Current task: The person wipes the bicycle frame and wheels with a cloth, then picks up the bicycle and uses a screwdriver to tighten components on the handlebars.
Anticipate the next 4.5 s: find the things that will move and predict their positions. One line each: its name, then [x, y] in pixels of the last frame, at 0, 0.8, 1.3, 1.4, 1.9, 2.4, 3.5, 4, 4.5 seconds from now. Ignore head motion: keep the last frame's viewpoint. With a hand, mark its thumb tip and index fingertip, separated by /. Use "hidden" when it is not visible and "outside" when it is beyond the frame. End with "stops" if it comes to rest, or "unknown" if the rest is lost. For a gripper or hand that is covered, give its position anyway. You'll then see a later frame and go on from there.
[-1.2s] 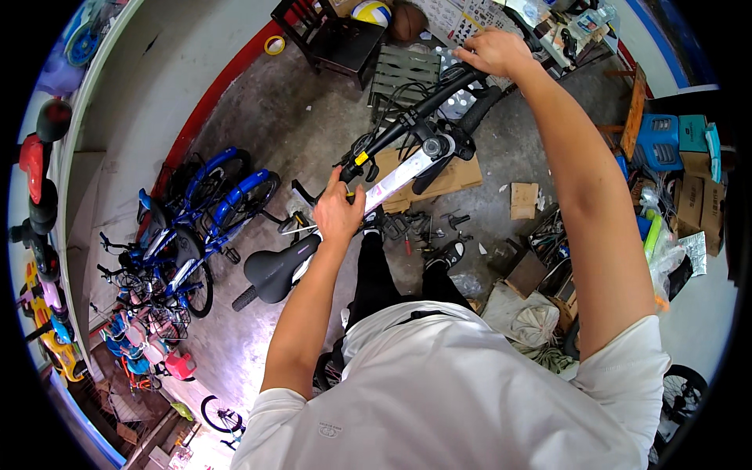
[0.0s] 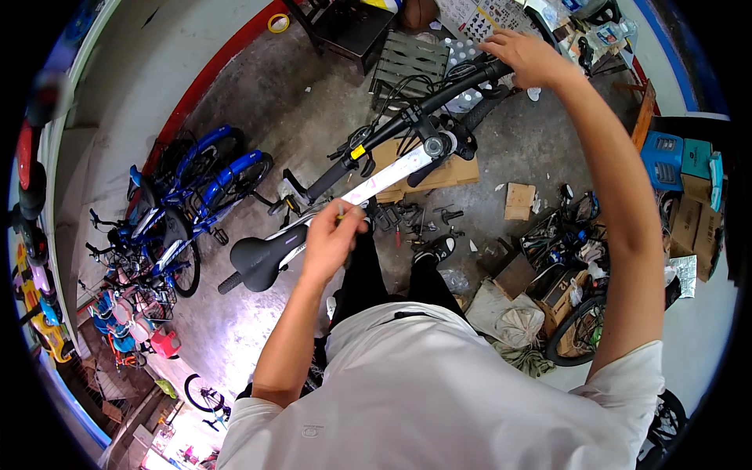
white bicycle with black handlebars: [385, 179] [380, 187] [378, 179] [399, 166] [386, 177] [403, 178] [393, 177] [393, 177] [402, 179]
black and yellow screwdriver: [342, 216] hidden hidden hidden [343, 238] [372, 220] [371, 222] [369, 182] [389, 135]
left hand: [357, 209]/[360, 220] [441, 146]/[433, 160] [427, 171]/[414, 174] [404, 178]/[396, 178] [306, 189]/[311, 156] [339, 169]/[343, 143] [329, 170]/[341, 138] [340, 134]/[352, 110] [329, 87]/[341, 79]
right hand: [518, 70]/[485, 47] [505, 69]/[504, 57] [517, 70]/[498, 57] [516, 68]/[495, 52] [502, 72]/[478, 56] [445, 146]/[439, 138] [456, 125]/[451, 117] [468, 139]/[459, 140] [436, 146]/[430, 126]

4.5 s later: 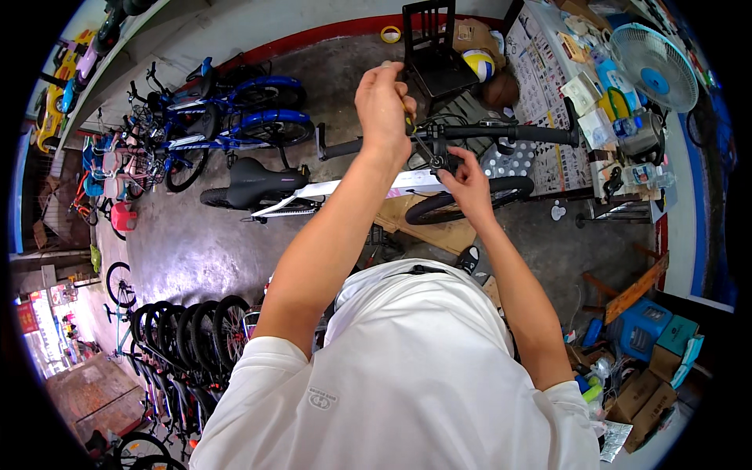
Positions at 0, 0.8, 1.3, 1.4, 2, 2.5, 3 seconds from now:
white bicycle with black handlebars: [402, 182] [391, 189] [391, 186] [386, 187] [383, 186] [396, 183] [358, 189]
black and yellow screwdriver: [410, 122] [394, 101] [389, 99] [390, 98] [389, 99] hidden hidden
left hand: [391, 65]/[402, 68] [417, 112]/[380, 67] [415, 111]/[393, 94] [414, 113]/[392, 96] [404, 112]/[390, 101] [414, 114]/[409, 77] [433, 93]/[425, 74]
right hand: [443, 171]/[448, 156] [490, 129]/[499, 120] [502, 107]/[522, 121] stops

